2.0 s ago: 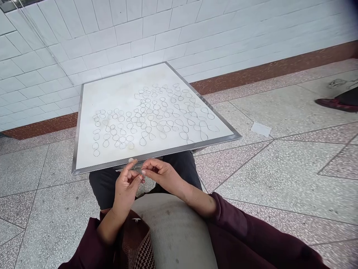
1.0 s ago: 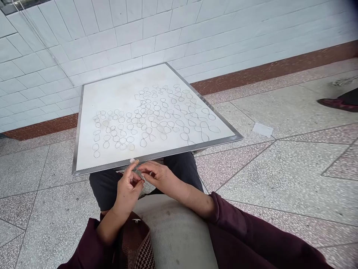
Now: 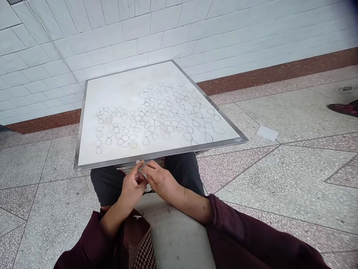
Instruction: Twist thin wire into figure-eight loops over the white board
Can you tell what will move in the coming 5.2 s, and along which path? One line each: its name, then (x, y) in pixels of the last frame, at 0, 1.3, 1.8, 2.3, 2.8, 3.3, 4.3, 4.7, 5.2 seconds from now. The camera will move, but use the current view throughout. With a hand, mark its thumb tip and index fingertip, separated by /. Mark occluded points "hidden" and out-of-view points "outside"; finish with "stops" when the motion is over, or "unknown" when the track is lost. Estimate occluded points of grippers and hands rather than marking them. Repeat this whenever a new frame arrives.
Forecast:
left hand: (148, 181)/(145, 163) (145, 181)/(142, 161) (141, 172)/(132, 156) (139, 172)/(134, 158) (141, 172)/(137, 159) (142, 173)/(136, 157) (142, 174)/(135, 159) (141, 174)/(134, 159) (142, 176)/(132, 160)
right hand: (148, 172)/(144, 179) (142, 174)/(143, 177) (143, 172)/(143, 171) (140, 175)/(141, 174) (141, 174)/(142, 174) (142, 174)/(142, 173) (142, 173)/(144, 175) stops

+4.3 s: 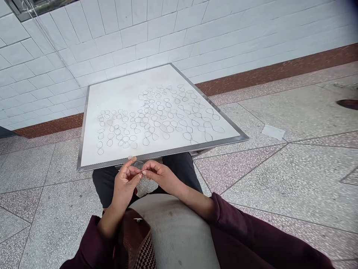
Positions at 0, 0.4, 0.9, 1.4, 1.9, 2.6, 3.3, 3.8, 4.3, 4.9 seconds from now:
left hand: (142, 173)/(136, 158) (141, 173)/(134, 158) (142, 175)/(132, 159) (143, 169)/(132, 156) (137, 167)/(132, 161) (147, 175)/(140, 164) (145, 173)/(139, 164) (142, 173)/(133, 163) (140, 174)/(131, 163) (148, 178)/(138, 165)
right hand: (142, 171)/(144, 173) (142, 171)/(143, 174) (142, 172)/(144, 174) (145, 166)/(143, 167) (147, 171)/(142, 167) (152, 175)/(153, 177) (149, 176)/(148, 178) (147, 178)/(144, 179) (145, 179)/(145, 183) (146, 177)/(147, 180)

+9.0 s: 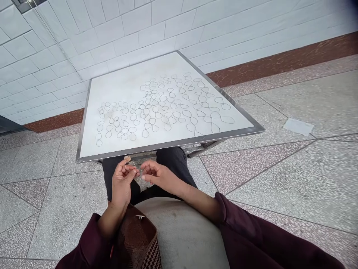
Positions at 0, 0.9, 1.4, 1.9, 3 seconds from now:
thin wire figure-eight loop: (138, 171) (139, 166) (124, 148) (115, 147) hidden
left hand: (136, 168)/(129, 159) (134, 162)/(129, 156) (126, 162)/(124, 159) (112, 160)/(109, 154) (121, 151)/(119, 142)
right hand: (140, 176)/(141, 170) (142, 166)/(142, 166) (126, 146)/(125, 149) (120, 152)/(118, 151) (142, 171)/(138, 173)

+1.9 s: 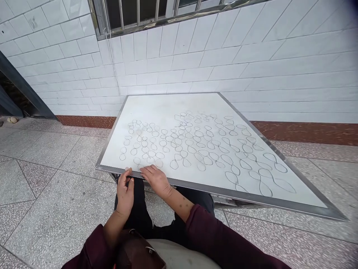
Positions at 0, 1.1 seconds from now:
left hand: (133, 178)/(131, 170) (142, 172)/(143, 161)
right hand: (141, 173)/(139, 170) (157, 202)/(152, 203)

